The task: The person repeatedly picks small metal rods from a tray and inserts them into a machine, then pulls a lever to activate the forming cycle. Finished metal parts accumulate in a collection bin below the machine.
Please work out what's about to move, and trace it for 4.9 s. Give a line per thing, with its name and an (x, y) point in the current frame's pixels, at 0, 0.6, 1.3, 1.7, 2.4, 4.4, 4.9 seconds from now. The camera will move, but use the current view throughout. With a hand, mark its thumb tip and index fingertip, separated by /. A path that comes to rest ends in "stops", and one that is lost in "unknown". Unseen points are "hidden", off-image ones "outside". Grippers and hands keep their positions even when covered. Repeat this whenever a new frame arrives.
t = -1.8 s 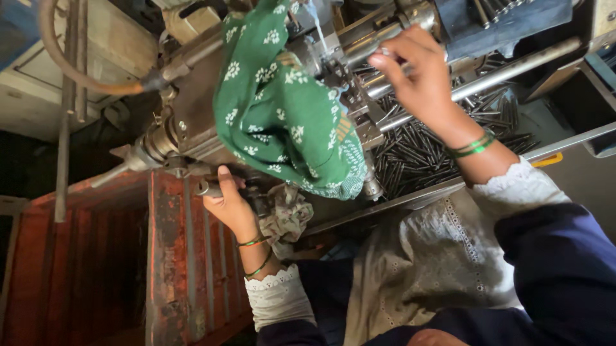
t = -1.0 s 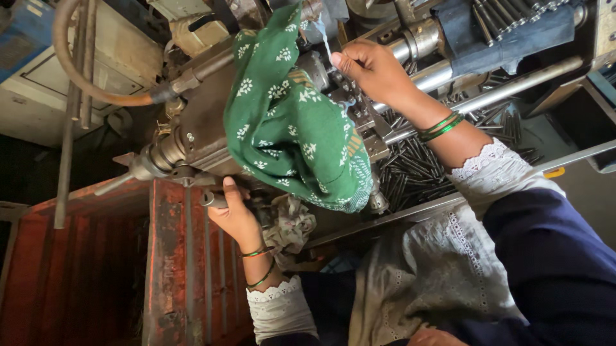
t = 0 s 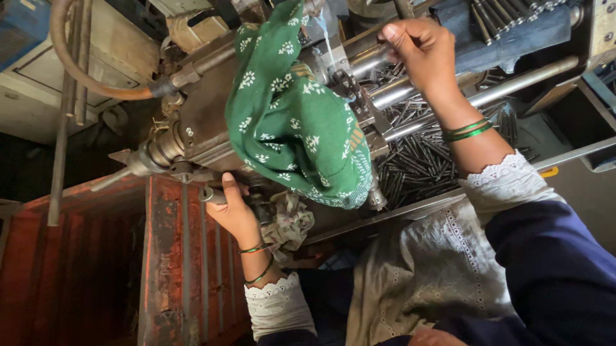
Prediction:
right hand: (387, 29)/(386, 37) (367, 44)/(360, 46) (376, 59)/(343, 53) (378, 64)/(345, 57) (377, 65)/(343, 59) unknown

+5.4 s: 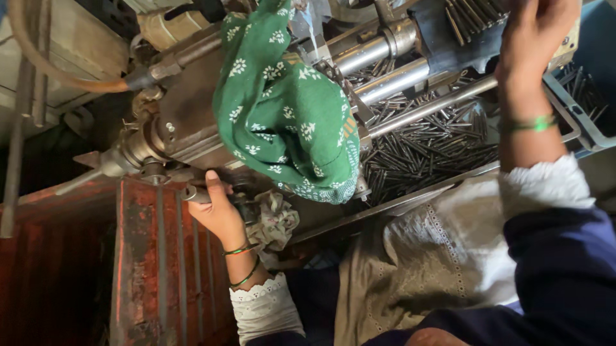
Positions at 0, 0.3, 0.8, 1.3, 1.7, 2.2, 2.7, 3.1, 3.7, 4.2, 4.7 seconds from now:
small metal rod: hidden (430, 94) (425, 97) (424, 97) (422, 97) (421, 98) (420, 99) stops
right hand: outside (437, 83)/(430, 84) (430, 92)/(421, 90) (428, 92)/(420, 90) (426, 93)/(418, 91) (424, 94)/(416, 91) (424, 96)/(415, 91) stops

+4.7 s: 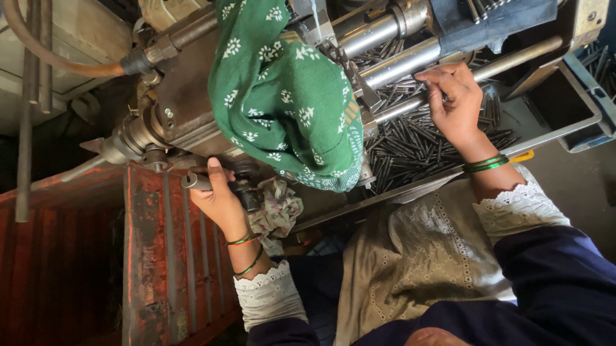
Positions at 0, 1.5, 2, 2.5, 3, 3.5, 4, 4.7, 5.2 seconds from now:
small metal rod: hidden hidden hidden hidden hidden (322, 45) (319, 48) (352, 36) hidden
small metal rod: (426, 85) (425, 85) (425, 85) (437, 88) (427, 73) hidden hidden (382, 47) (330, 40)
right hand: (431, 81)/(421, 76) (430, 84)/(419, 77) (429, 84)/(418, 77) (434, 78)/(427, 76) (415, 72)/(419, 66) (327, 32)/(338, 46) (321, 34)/(336, 43) (367, 9)/(369, 26) (353, 20)/(344, 24)

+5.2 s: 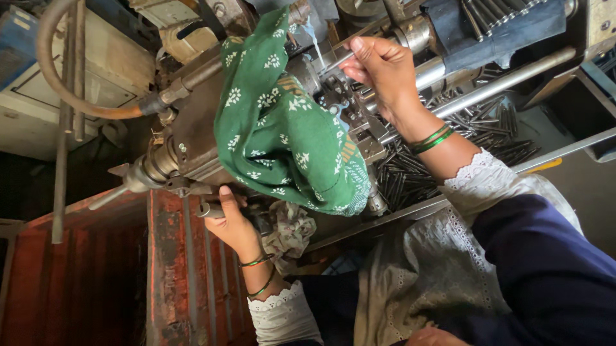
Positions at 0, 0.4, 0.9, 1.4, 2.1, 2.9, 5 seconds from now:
right hand: (357, 43)/(349, 46) (375, 50)/(346, 44) (363, 73)/(334, 61) (370, 78)/(340, 63) stops

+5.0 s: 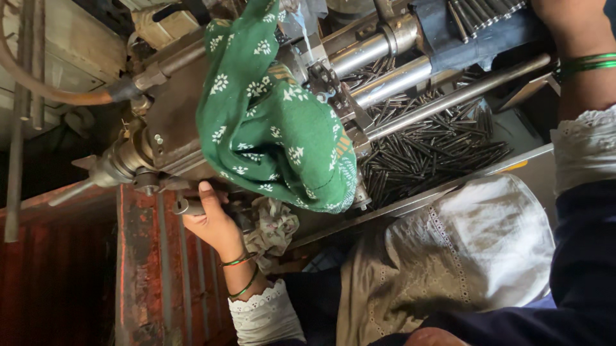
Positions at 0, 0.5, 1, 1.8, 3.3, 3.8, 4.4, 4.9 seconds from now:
metal lever handle: (189, 207) (190, 204) (198, 196) (193, 201) stops
small metal rod: hidden hidden hidden (410, 123) (379, 151) stops

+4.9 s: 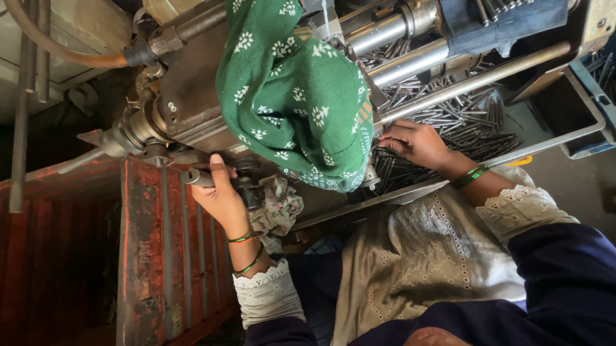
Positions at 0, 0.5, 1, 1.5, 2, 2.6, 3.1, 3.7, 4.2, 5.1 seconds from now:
small metal rod: hidden hidden hidden hidden hidden hidden hidden hidden (328, 45) (341, 38)
small metal rod: (383, 140) (383, 140) (383, 141) (382, 140) (382, 141) (382, 141) (396, 133) (419, 98) hidden hidden
right hand: (383, 148)/(380, 138) (383, 148)/(380, 139) (384, 148)/(380, 140) (382, 148)/(380, 140) (382, 149)/(379, 140) (382, 149)/(380, 140) (387, 138)/(388, 127) (399, 102)/(402, 89) (337, 32)/(345, 44) (356, 16)/(363, 34)

